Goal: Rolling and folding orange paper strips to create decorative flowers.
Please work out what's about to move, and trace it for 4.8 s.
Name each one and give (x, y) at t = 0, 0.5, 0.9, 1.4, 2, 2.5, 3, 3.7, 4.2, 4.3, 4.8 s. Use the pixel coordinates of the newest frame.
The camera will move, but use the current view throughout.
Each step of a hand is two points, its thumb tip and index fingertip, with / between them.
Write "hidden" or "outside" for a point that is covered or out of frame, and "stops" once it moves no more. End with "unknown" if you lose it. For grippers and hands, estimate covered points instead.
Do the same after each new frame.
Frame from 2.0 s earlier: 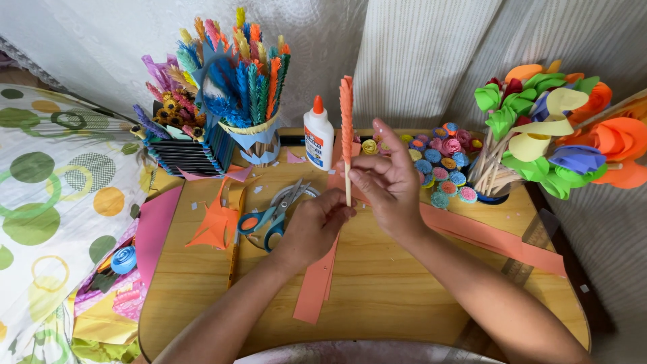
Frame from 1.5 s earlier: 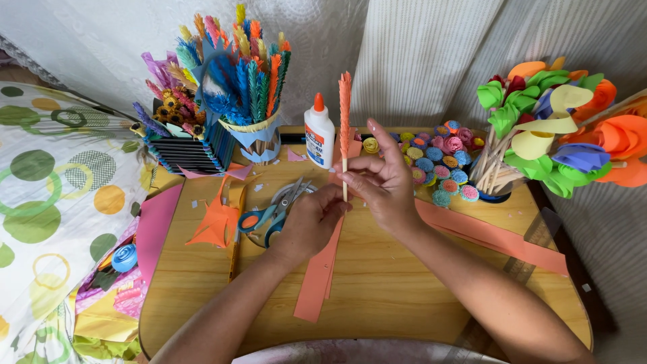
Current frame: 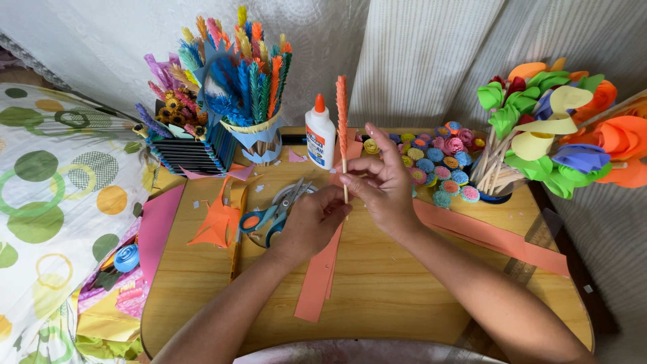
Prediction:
orange paper flower on a wooden stick: (343, 142) (346, 142) (322, 166) (316, 174) (311, 174) (311, 174) (313, 178) (209, 143) (211, 87) (226, 76) (242, 50)
left hand: (345, 208)/(351, 202) (345, 210)/(348, 200) (280, 153)/(292, 145) (277, 148)/(281, 140) (284, 145)/(281, 145) (284, 146)/(280, 150) (285, 148)/(282, 143) (178, 112)/(159, 122) (194, 63)/(177, 64) (217, 54)/(204, 54) (245, 28)/(235, 12)
right hand: (341, 177)/(368, 127) (347, 174)/(366, 127) (335, 191)/(347, 136) (334, 196)/(339, 143) (336, 194)/(344, 138) (334, 195)/(346, 137) (333, 197)/(343, 140) (339, 194)/(338, 158) (332, 198)/(332, 160) stops

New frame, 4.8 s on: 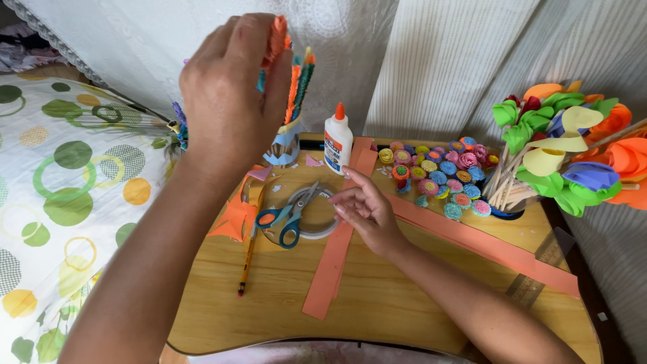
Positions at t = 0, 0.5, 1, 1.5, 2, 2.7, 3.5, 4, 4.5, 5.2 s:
orange paper flower on a wooden stick: (275, 66) (273, 65) (268, 118) stops
left hand: (281, 48)/(274, 34) (276, 54)/(268, 6) (276, 111)/(270, 70) (264, 171)/(270, 169) (240, 180)/(240, 174) (240, 188)/(248, 180) (284, 197)/(284, 191) (289, 202)/(288, 194) (288, 202)/(291, 194) (293, 209)/(294, 200)
right hand: (339, 206)/(343, 169) (338, 207)/(342, 170) (339, 208)/(341, 170) (339, 210)/(340, 170) (348, 212)/(335, 188) (348, 213)/(335, 192) (340, 137)/(349, 104) (337, 131)/(340, 102) stops

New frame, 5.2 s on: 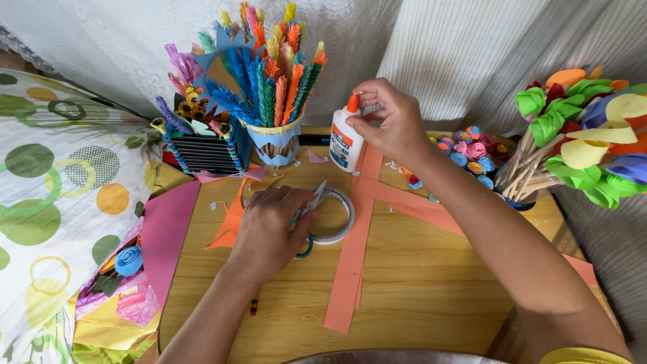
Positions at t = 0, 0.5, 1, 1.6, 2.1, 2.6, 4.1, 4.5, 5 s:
left hand: (312, 211)/(312, 202) (313, 213)/(314, 202) (315, 215)/(317, 204) (333, 202)/(328, 169) (379, 136)/(343, 99) (374, 137)/(350, 105) (373, 139)/(350, 113) stops
right hand: (349, 121)/(357, 93) (349, 109)/(355, 93) (353, 108)/(354, 97) (349, 114)/(350, 99) (377, 100)/(353, 96) (359, 107)/(360, 97) stops

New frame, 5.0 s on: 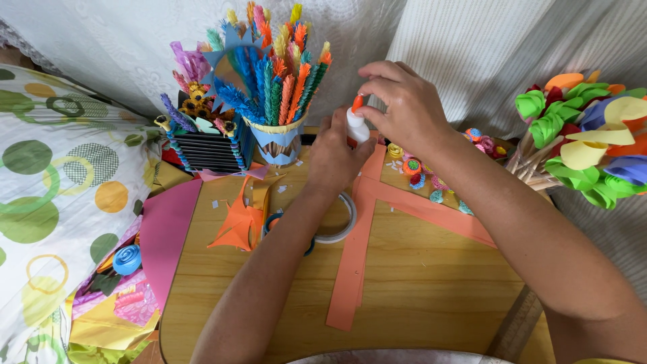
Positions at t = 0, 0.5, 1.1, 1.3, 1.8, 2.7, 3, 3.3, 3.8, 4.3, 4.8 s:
orange paper strip: (484, 234) (484, 234) (484, 234) (484, 234) (484, 234) (484, 234) (484, 234) (484, 234) (485, 234) (485, 213) (457, 262)
left hand: (374, 139)/(350, 112) (374, 138)/(351, 113) (374, 139)/(350, 112) (374, 140)/(350, 113) (374, 140)/(351, 112) (363, 145)/(325, 91) (393, 185)/(397, 161) (393, 205)/(396, 180) (391, 216)/(392, 194) (402, 199)/(407, 185) (395, 255)/(396, 250)
right hand: (357, 109)/(364, 98) (357, 109)/(363, 99) (357, 109)/(361, 99) (360, 107)/(360, 105) (357, 109)/(360, 102) (446, 191)/(455, 201) (490, 213)/(499, 222) (510, 225)/(527, 239) (501, 251)/(501, 222) (529, 225)/(526, 212) (459, 269)/(457, 257)

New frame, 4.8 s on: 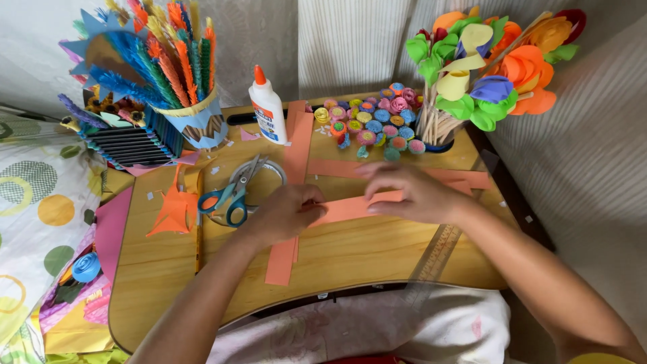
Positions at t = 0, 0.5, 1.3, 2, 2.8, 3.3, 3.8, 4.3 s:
orange paper strip: (368, 205) (351, 204) (331, 232) (339, 189) (336, 201) (335, 200) (339, 211) (336, 208)
left hand: (320, 210)/(324, 206) (309, 206)/(302, 215) (316, 192)/(317, 196) (290, 192)/(286, 203) (283, 204)/(289, 202) (280, 206)/(285, 199) (279, 202)/(279, 208) (283, 201)/(284, 195)
right hand: (367, 209)/(366, 200) (418, 203)/(416, 202) (404, 216)/(381, 216) (453, 187)/(438, 186) (358, 198)/(346, 174) (361, 180)/(355, 167) (449, 154)/(478, 169) (314, 206)/(306, 192)

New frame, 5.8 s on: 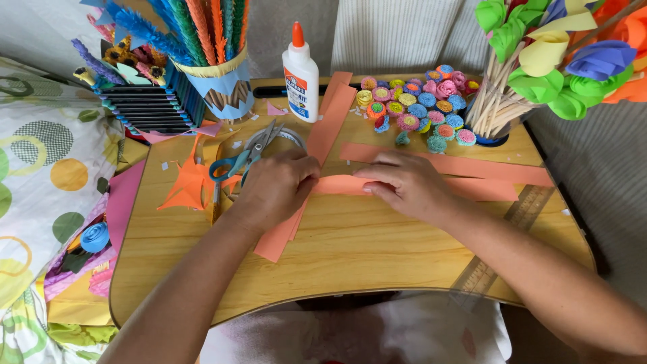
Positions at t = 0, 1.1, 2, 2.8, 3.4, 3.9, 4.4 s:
left hand: (310, 180)/(311, 178) (313, 179)/(319, 178) (323, 183)/(321, 177) (323, 174)/(325, 182) (326, 181)/(327, 181) (336, 188)/(336, 184) (346, 191)/(344, 188)
right hand: (364, 184)/(355, 174) (380, 181)/(364, 183) (378, 183)/(364, 183) (380, 180)/(367, 184) (408, 183)/(402, 172) (392, 190)/(388, 187) (454, 194)/(438, 190)

